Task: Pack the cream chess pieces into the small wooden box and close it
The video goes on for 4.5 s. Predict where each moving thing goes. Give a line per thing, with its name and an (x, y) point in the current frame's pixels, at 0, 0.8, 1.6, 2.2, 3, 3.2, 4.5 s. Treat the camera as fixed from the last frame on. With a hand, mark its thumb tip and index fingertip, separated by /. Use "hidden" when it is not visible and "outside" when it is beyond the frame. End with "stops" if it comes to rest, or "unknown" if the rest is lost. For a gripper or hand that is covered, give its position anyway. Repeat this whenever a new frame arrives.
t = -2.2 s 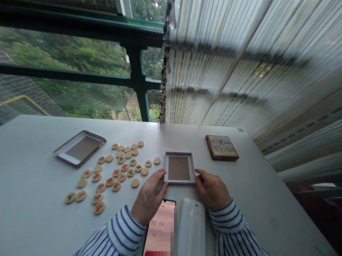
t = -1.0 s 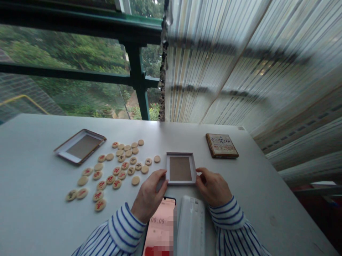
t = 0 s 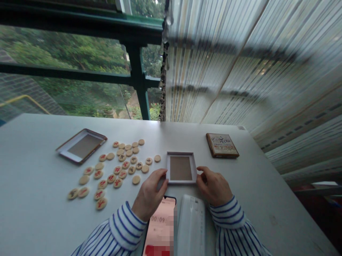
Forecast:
round cream chess piece with black character: (149, 161) hidden (148, 161) (148, 161) (151, 161) (154, 162) (166, 171)
left hand: (166, 180)/(168, 171) (149, 161)/(148, 152) (151, 163)/(150, 155) (151, 162)/(151, 155) (156, 162)/(153, 154) (158, 165)/(156, 156) (167, 174)/(166, 165)
right hand: (199, 175)/(196, 170) (202, 169)/(199, 164) (190, 158)/(186, 156) (178, 160)/(175, 157) (183, 163)/(179, 160) (187, 167)/(183, 162) (189, 170)/(184, 165)

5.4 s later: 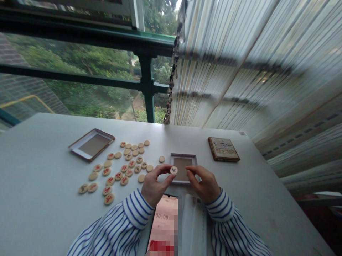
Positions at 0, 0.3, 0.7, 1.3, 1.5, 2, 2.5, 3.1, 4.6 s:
round cream chess piece with black character: (174, 170) (176, 172) (180, 175) (180, 176) (181, 176) (182, 178) (193, 171) (198, 173) (194, 178)
left hand: (173, 175)/(172, 167) (174, 177)/(174, 168) (178, 182)/(179, 172) (177, 181)/(179, 173) (177, 181)/(179, 173) (178, 183)/(181, 174) (172, 177)/(174, 167) (174, 182)/(175, 170) (175, 182)/(175, 173)
right hand: (189, 173)/(186, 169) (187, 176)/(184, 171) (185, 178)/(180, 172) (185, 179)/(181, 173) (184, 181)/(181, 172) (184, 185)/(181, 173) (195, 177)/(193, 168) (199, 176)/(196, 169) (196, 177)/(194, 173)

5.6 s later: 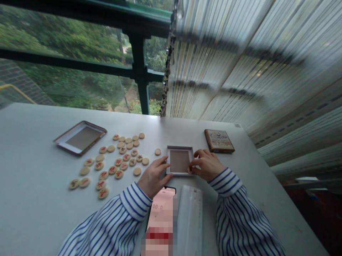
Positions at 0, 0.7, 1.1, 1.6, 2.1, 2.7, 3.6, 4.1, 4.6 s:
left hand: (171, 174)/(171, 165) (171, 173)/(171, 165) (171, 174)/(172, 166) (171, 173)/(172, 166) (171, 174)/(172, 165) (171, 195)/(175, 165) (167, 173)/(170, 162) stops

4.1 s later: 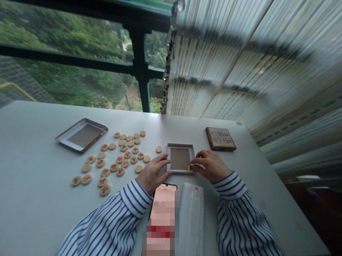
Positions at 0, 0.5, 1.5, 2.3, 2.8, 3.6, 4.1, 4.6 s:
left hand: (169, 170)/(172, 162) (170, 171)/(172, 162) (170, 171)/(172, 162) (182, 162)/(186, 156) (188, 169)/(190, 167) stops
right hand: (194, 166)/(191, 164) (190, 168)/(187, 166) (192, 167)/(188, 165) (197, 175)/(195, 161) stops

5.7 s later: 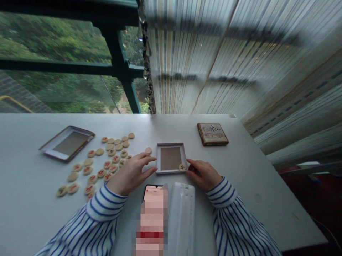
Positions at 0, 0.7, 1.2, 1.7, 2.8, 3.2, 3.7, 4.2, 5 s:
left hand: (155, 167)/(157, 160) (157, 171)/(160, 164) (155, 171)/(157, 163) (126, 161)/(129, 157) (108, 161)/(111, 157) (106, 160)/(107, 155) (109, 161)/(109, 155) (114, 137)/(118, 135) (129, 159)/(131, 153)
right hand: (188, 172)/(184, 161) (188, 170)/(185, 160) (190, 166)/(187, 157) (196, 158)/(193, 155) (184, 141)/(183, 139) (164, 141)/(163, 139) (151, 139)/(149, 137) (156, 137)/(154, 134) (153, 145)/(151, 140)

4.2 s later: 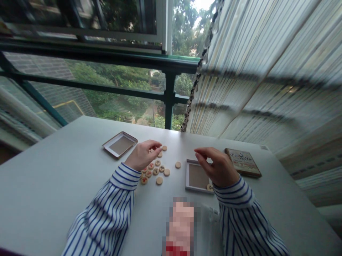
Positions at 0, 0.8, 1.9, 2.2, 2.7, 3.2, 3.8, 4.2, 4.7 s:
round cream chess piece with black character: (162, 169) (162, 168) (162, 166) (163, 164) (166, 159) (168, 158) (177, 160) (188, 161) (197, 163)
left hand: (161, 148)/(162, 146) (162, 169)/(164, 164) (163, 168)/(164, 167) (163, 165)/(164, 165) (167, 161)/(168, 160) (168, 160)/(170, 158) (177, 165)/(179, 161) (189, 166)/(190, 160) (197, 168)/(198, 161)
right hand: (198, 155)/(195, 152) (189, 161)/(186, 157) (190, 162)/(186, 157) (190, 162)/(187, 157) (192, 161)/(188, 156) (195, 160)/(191, 154) (202, 163)/(198, 156) (208, 161)/(203, 154) (209, 163)/(207, 163)

